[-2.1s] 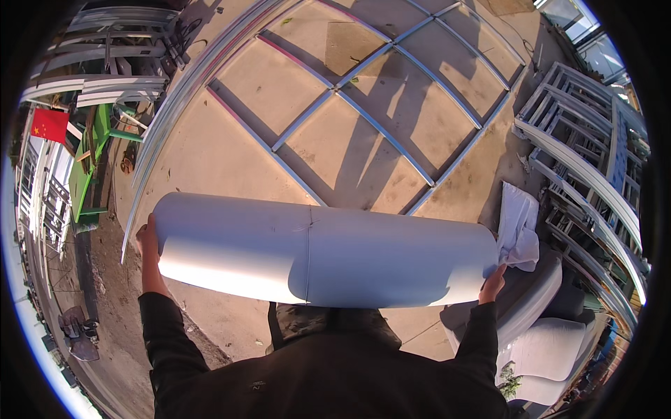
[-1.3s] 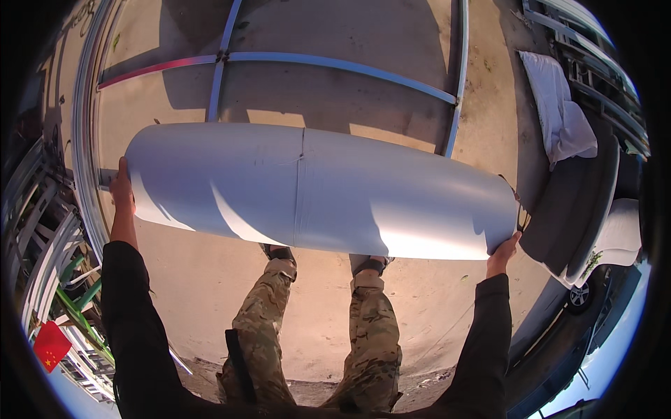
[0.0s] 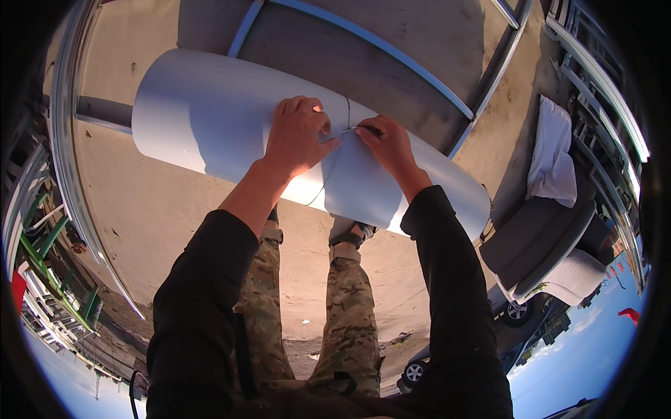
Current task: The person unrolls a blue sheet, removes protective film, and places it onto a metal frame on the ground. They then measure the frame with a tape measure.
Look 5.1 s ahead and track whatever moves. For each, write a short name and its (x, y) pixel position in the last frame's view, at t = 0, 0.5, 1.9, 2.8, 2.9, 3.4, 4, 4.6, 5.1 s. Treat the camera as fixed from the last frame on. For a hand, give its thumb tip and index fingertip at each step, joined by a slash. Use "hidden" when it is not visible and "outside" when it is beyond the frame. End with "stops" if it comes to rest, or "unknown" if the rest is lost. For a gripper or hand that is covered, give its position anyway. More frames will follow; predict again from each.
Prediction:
blue sheet with white backing: (312, 147) (312, 147) (312, 147) (312, 147) (312, 147) (312, 147) (325, 119) (341, 133) (334, 138)
thin binding wire: (347, 131) (337, 136) (351, 135) (352, 110) (354, 112) (386, 112) (385, 83) (347, 131) (308, 185)
left hand: (333, 135)/(323, 130) (343, 151)/(330, 158) (336, 153)/(332, 126) (348, 125)/(345, 103) (348, 125)/(346, 104) (343, 129)/(348, 111) (345, 113)/(349, 94) (346, 104)/(348, 87) (348, 99)/(359, 92)
right hand: (362, 132)/(361, 126) (355, 136)/(352, 131) (363, 125)/(365, 122) (364, 105)/(365, 108) (364, 109)/(368, 112) (397, 122)/(397, 126) (398, 83)/(400, 87) (407, 144)/(425, 128) (377, 163)/(407, 141)

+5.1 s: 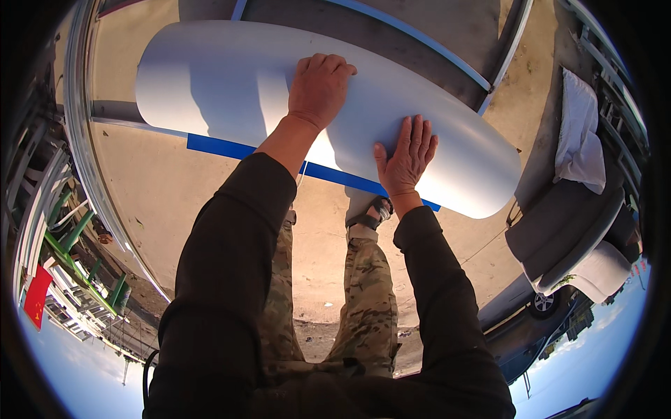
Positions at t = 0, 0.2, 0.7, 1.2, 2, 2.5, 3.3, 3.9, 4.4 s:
blue sheet with white backing: (333, 120) (327, 110) (324, 85) (365, 91) (445, 201) stops
thin binding wire: (303, 171) (295, 183) (310, 195) (317, 205) (324, 310) (328, 359) outside outside (403, 392)
left hand: (338, 80)/(350, 71) (306, 118)/(322, 118) (285, 178)/(286, 190) (326, 221)/(330, 234) (323, 286)/(333, 283) (322, 359)/(329, 354) outside outside outside
right hand: (378, 144)/(409, 120) (382, 134)/(414, 109) (398, 111)/(422, 89) (393, 100)/(416, 74) (382, 331)/(388, 323) (352, 357)/(354, 350) (306, 402)/(315, 404) (334, 401)/(333, 389) (370, 374)/(363, 366)

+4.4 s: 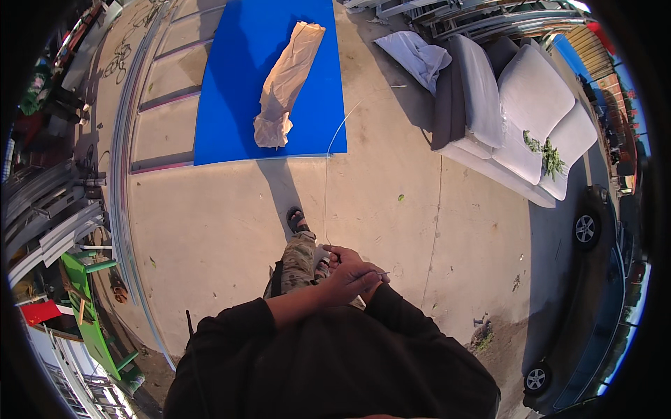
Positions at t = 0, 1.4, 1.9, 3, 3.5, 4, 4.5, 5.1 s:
thin binding wire: (327, 178) (393, 181) hidden hidden hidden hidden hidden hidden
brown wrapping paper: (287, 84) (292, 99) (341, 147) (407, 199) (383, 209) stops
left hand: (379, 280)/(389, 278) (289, 141)/(287, 139) (370, 229)/(380, 214) (262, 270)/(253, 268) (198, 257)/(203, 263) (180, 235)/(182, 250) (143, 235)/(145, 238) (123, 216)/(123, 221)
right hand: (333, 251)/(324, 249) (365, 194)/(363, 201) (368, 205)/(369, 208) (363, 233)/(367, 236) (286, 220)/(302, 226) (225, 198)/(236, 203) (187, 187)/(197, 193) (167, 192)/(172, 196)

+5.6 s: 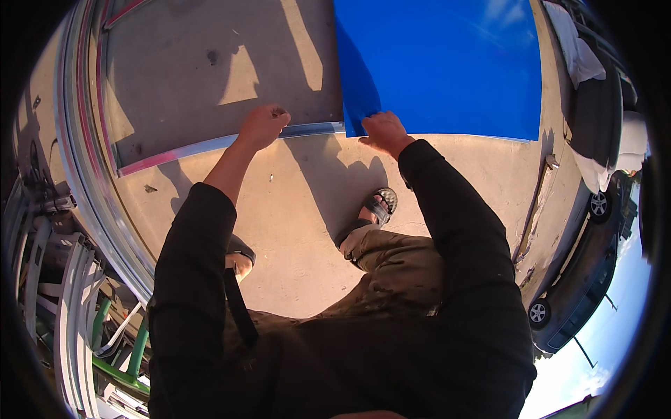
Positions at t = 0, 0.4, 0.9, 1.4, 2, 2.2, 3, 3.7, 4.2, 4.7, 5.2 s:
blue sheet with white backing: (440, 63) (442, 56) outside outside outside outside outside outside outside outside outside
left hand: (287, 116)/(284, 119) (333, 89)/(333, 99) (399, 72)/(401, 94) (412, 75)/(406, 98) (400, 73)/(392, 98) (382, 72)/(376, 98) (331, 71)/(324, 95) (319, 74)/(321, 93) (316, 87)/(304, 113) (235, 103)/(226, 126) (120, 104)/(136, 104)
right hand: (364, 140)/(370, 132) (400, 122)/(411, 119) (420, 120)/(433, 120) (493, 133)/(471, 127) (485, 122)/(478, 114) (478, 122)/(471, 115) (458, 123)/(447, 116) (449, 124)/(442, 117) (456, 128)/(448, 117) (420, 122)/(412, 112) (350, 77)/(334, 78)

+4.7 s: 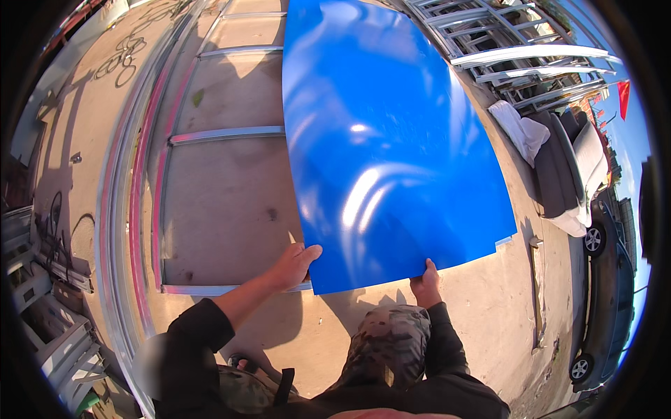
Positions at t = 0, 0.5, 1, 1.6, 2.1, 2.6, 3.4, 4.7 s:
blue sheet with white backing: (386, 141) (315, 129) (245, 179) (238, 180) (229, 179) (225, 201) (228, 210) (287, 150)
left hand: (321, 248)/(313, 265) (213, 222)/(227, 229) (198, 283)/(205, 270) (193, 275)/(202, 283) (184, 280)/(193, 287) (194, 286)/(203, 299) (193, 290)/(202, 299) (175, 297)/(185, 299)
right hand: (429, 258)/(422, 253) (385, 232)/(375, 234) (292, 260)/(280, 262) (312, 271)/(301, 277) (304, 276)/(298, 283) (309, 277)/(304, 285) (305, 281)/(300, 294) (369, 275)/(366, 283)

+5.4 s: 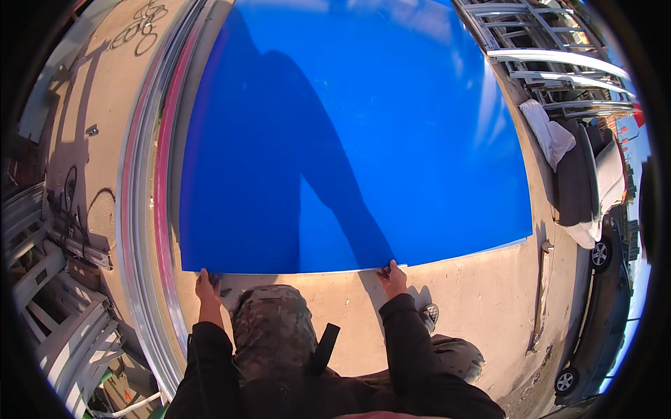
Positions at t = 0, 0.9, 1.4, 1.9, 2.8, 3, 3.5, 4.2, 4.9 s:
blue sheet with white backing: (309, 126) (272, 174) (279, 171) (276, 169) (283, 183) (281, 182) (266, 179) (268, 178) (298, 193)
left hand: (202, 268)/(207, 269) (191, 250)/(180, 240) (184, 240)/(181, 240) (185, 241)/(182, 241) (200, 269)/(208, 271) (201, 269)/(208, 270) (201, 270)/(190, 265) (196, 270)/(192, 265) (180, 268)/(177, 265)
right hand: (393, 260)/(388, 264) (406, 254)/(400, 261) (405, 257)/(399, 260) (407, 257)/(400, 259) (408, 252)/(400, 261) (410, 252)/(400, 260) (411, 251)/(404, 261) (411, 253)/(406, 262) (392, 257)/(388, 263)

